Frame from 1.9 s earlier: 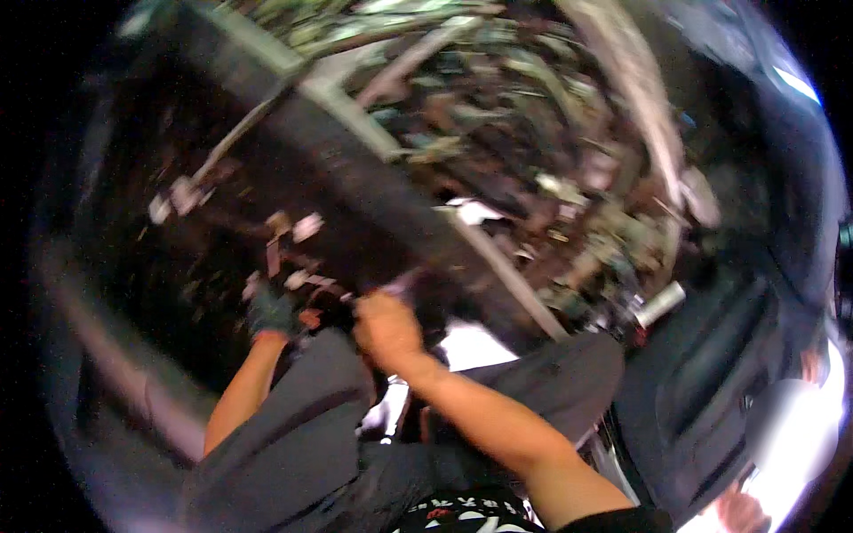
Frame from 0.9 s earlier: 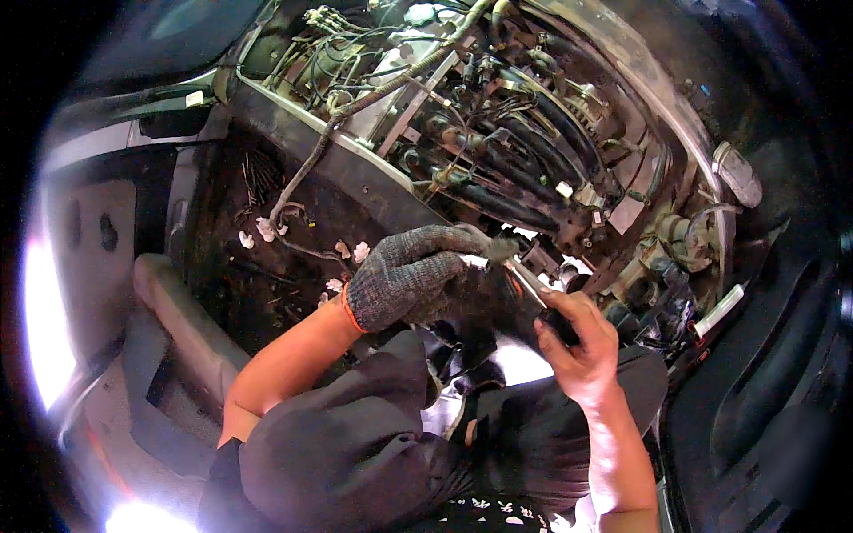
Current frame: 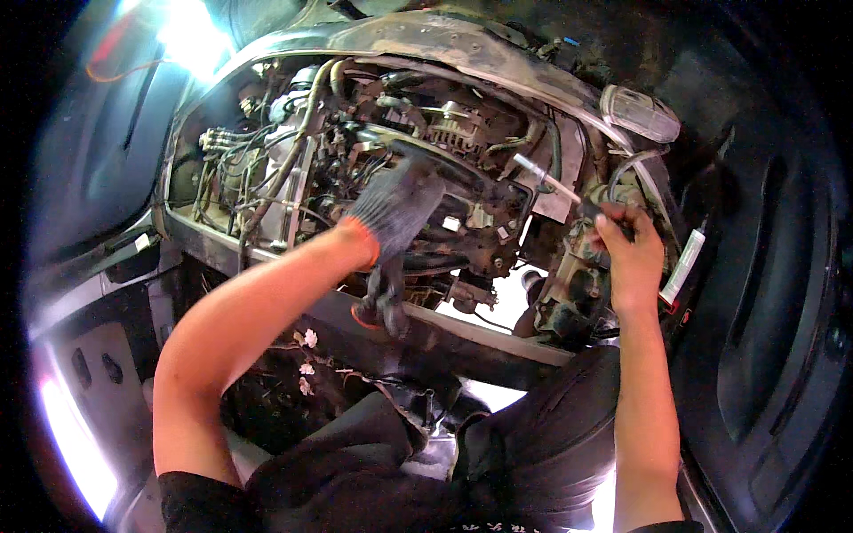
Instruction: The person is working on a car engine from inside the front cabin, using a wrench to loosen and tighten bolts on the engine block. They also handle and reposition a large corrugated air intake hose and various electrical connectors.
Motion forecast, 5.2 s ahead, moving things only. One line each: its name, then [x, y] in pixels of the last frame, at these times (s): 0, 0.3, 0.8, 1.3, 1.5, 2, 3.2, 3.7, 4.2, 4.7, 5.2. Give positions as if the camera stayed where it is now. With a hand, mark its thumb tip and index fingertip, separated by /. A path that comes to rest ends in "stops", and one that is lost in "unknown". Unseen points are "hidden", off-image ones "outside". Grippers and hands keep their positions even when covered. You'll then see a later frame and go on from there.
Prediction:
nut driver with dark handle: [581, 203] [564, 187] [531, 193] [531, 183] [532, 185] [530, 184] [528, 188] [524, 180] [527, 186] [505, 197] [534, 176]
chrome deep socket: [528, 165] [519, 174] [488, 173] [486, 169] [487, 170] [485, 170] [484, 172] [487, 165] [488, 171] [471, 185] [502, 166]
spare gray work glove with orange cuff: [384, 293] [400, 234] [400, 234] [400, 234] [400, 234] [400, 234] [400, 234] [400, 234] [400, 234] [400, 234] [370, 240]
left hand: [430, 191]/[425, 176] [445, 131]/[438, 116] [449, 143]/[442, 126] [448, 143]/[443, 126] [450, 143]/[447, 129] [448, 145]/[443, 130] [448, 143]/[443, 130] [447, 141]/[443, 128] [449, 143]/[444, 129] [436, 158]/[427, 151] [334, 225]/[333, 219]
right hand: [601, 217]/[605, 211] [570, 188]/[575, 185] [542, 205]/[549, 202] [546, 182]/[552, 186] [541, 182]/[556, 180] [548, 180]/[559, 176] [549, 189]/[554, 222] [532, 182]/[553, 196] [552, 181]/[542, 199] [529, 202]/[526, 223] [542, 182]/[551, 162]

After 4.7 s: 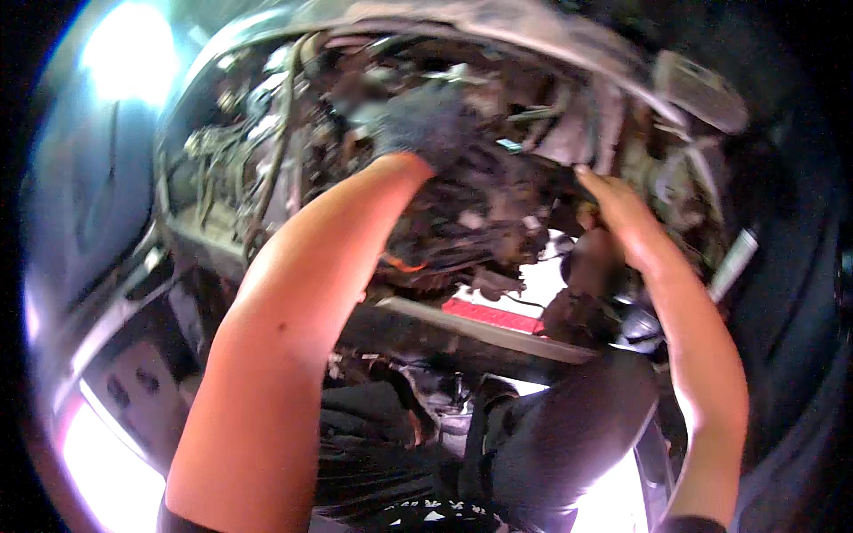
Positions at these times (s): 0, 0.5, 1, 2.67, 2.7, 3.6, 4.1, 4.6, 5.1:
nut driver with dark handle: [549, 161] [584, 135] [592, 134] hidden hidden [574, 143] stops
chrome deep socket: [508, 145] [546, 121] [541, 118] [529, 127] stops
ratchet wrench with dark grip: hidden hidden hidden [616, 207] [618, 204] [598, 230] [608, 213] [610, 219] [611, 224]
spare gray work glove with orange cuff: [407, 249] [384, 245] hidden hidden hidden [526, 213] stops
left hand: [463, 114]/[451, 104] [335, 229]/[335, 216] [443, 352]/[438, 343] [603, 154]/[612, 123] [604, 153]/[612, 118] [450, 136]/[452, 97] [444, 138]/[453, 100] [446, 139]/[455, 103] [557, 242]/[555, 205]
right hand: [579, 172]/[574, 192] [594, 145]/[605, 120] [607, 104]/[607, 112] [647, 168]/[628, 172] [647, 166]/[628, 170] [603, 145]/[606, 141] [587, 155]/[597, 147] [595, 146]/[602, 147] [587, 161]/[594, 152]

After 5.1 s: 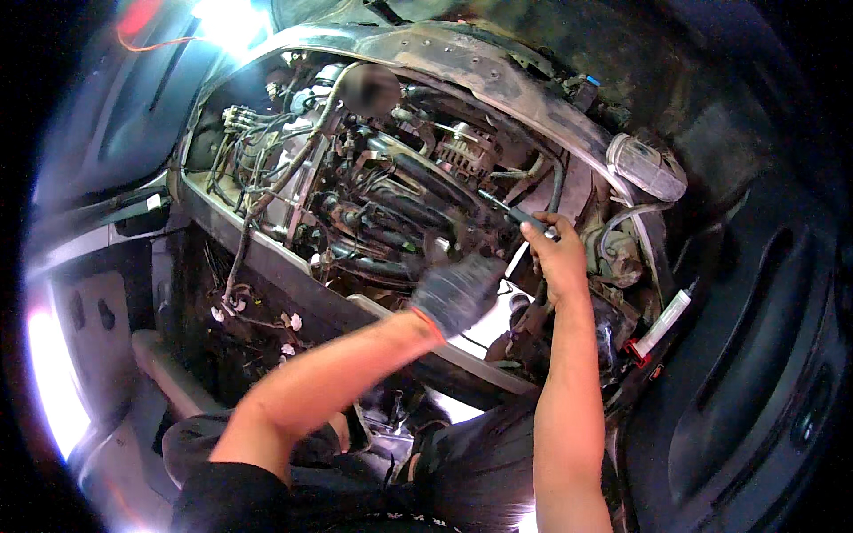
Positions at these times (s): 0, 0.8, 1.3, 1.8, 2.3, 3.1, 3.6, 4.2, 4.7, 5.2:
nut driver with dark handle: [520, 216] [516, 210] [518, 211] [544, 217] [561, 231] hidden hidden hidden hidden hidden
chrome deep socket: [484, 195] [484, 195] [487, 196] [491, 189] [521, 193] hidden hidden hidden hidden hidden
ratchet wrench with dark grip: [541, 280] [534, 269] [532, 268] [580, 275] [581, 284] hidden hidden hidden hidden hidden
spare gray work glove with orange cuff: [467, 247] [467, 247] [467, 247] [447, 278] [426, 231] [392, 212] [376, 202] stops
left hand: [494, 288]/[497, 259] [534, 305]/[547, 289] [529, 304]/[545, 294] [481, 366]/[483, 346] [516, 268]/[515, 249] [443, 191]/[438, 171] [461, 175]/[459, 163] [467, 194]/[463, 166] stops
right hand: [527, 226]/[537, 222] [530, 216]/[531, 205] [531, 217]/[530, 207] [578, 238]/[570, 226] [587, 249]/[586, 239] [397, 405]/[390, 386] [489, 191]/[497, 192] [489, 195]/[493, 197] [491, 201]/[491, 195] [486, 204]/[492, 195]

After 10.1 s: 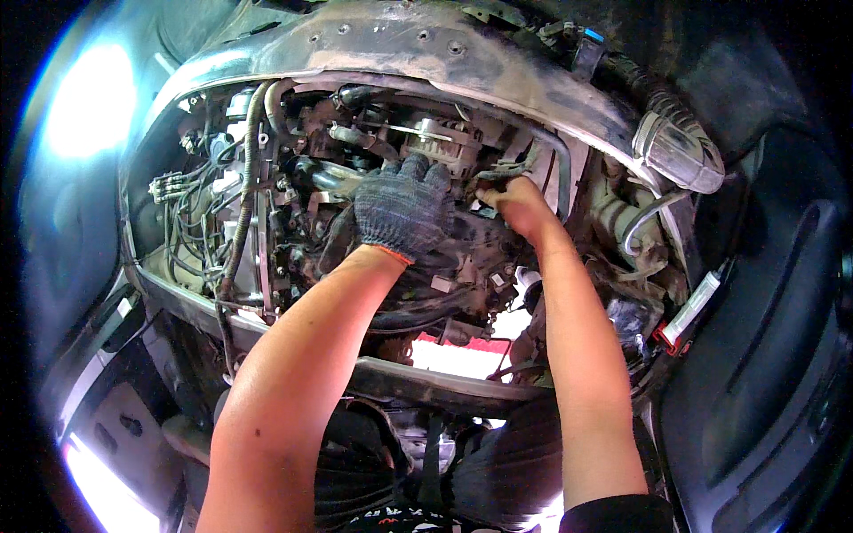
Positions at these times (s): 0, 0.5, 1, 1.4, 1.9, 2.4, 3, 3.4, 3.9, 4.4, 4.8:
wiring lead with electrical connector: [501, 172] [501, 172] [501, 172] [501, 172] [501, 172] [501, 172] [493, 174] [450, 178] [448, 180] [442, 186] [444, 187]
left hand: [440, 202]/[434, 174] [438, 204]/[433, 175] [437, 208]/[431, 176] [446, 202]/[436, 175] [451, 200]/[443, 173] [438, 198]/[432, 171] [436, 199]/[432, 174] [430, 192]/[427, 164] [428, 191]/[424, 175] [422, 191]/[419, 173] [429, 193]/[428, 170]
right hand: [478, 196]/[476, 186] [469, 207]/[471, 200] [499, 201]/[503, 191] [502, 160]/[503, 148] [515, 162]/[504, 144] [501, 184]/[498, 172] [511, 158]/[503, 153] [456, 175]/[439, 162] [454, 176]/[455, 164] [449, 180]/[442, 173] [454, 171]/[446, 152]

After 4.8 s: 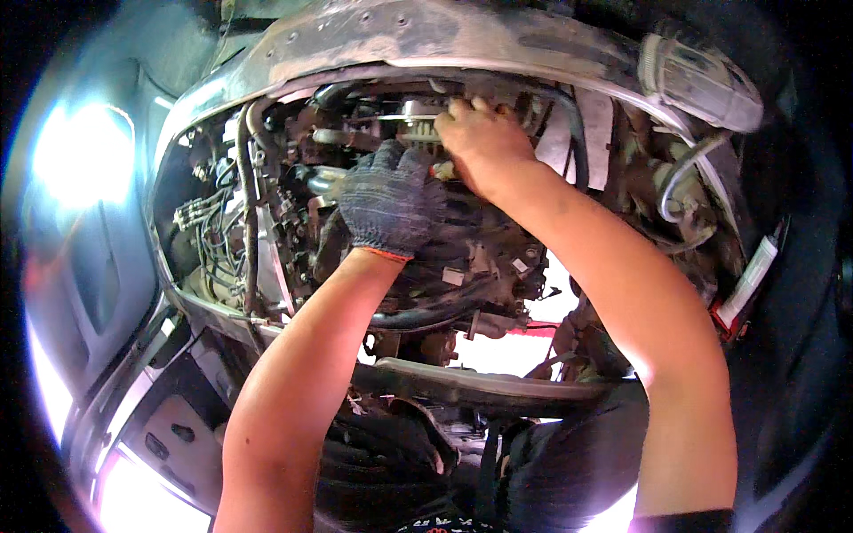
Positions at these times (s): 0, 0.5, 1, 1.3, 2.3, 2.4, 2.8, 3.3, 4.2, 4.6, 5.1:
spare gray work glove with orange cuff: [331, 244] [332, 243] [343, 247] [338, 239] [338, 232] [341, 228] [346, 223] [354, 221] [367, 215] [374, 211] [387, 201]
wiring lead with electrical connector: [445, 171] hidden hidden hidden [493, 147] stops
long bent gray rubber hose: [568, 103] [568, 103] [568, 103] [568, 103] [548, 124] [551, 127] [552, 129] [536, 132] [554, 122] [544, 125] [544, 125]
left hand: [426, 180]/[421, 156] [428, 171]/[415, 152] [428, 181]/[418, 159] [429, 172]/[417, 154] [437, 169]/[423, 146] [439, 168]/[424, 143] [445, 163]/[425, 139] [448, 163]/[431, 138] [444, 157]/[438, 138] [455, 168]/[444, 133] [447, 147]/[447, 131]
right hand: [455, 152]/[444, 133] [442, 134]/[455, 124] [452, 127]/[461, 139] [463, 157]/[456, 138] [554, 193]/[561, 200] [552, 203]/[557, 212] [541, 204]/[567, 209] [535, 202]/[568, 199] [532, 198]/[558, 186] [523, 222]/[540, 234] [550, 194]/[569, 217]

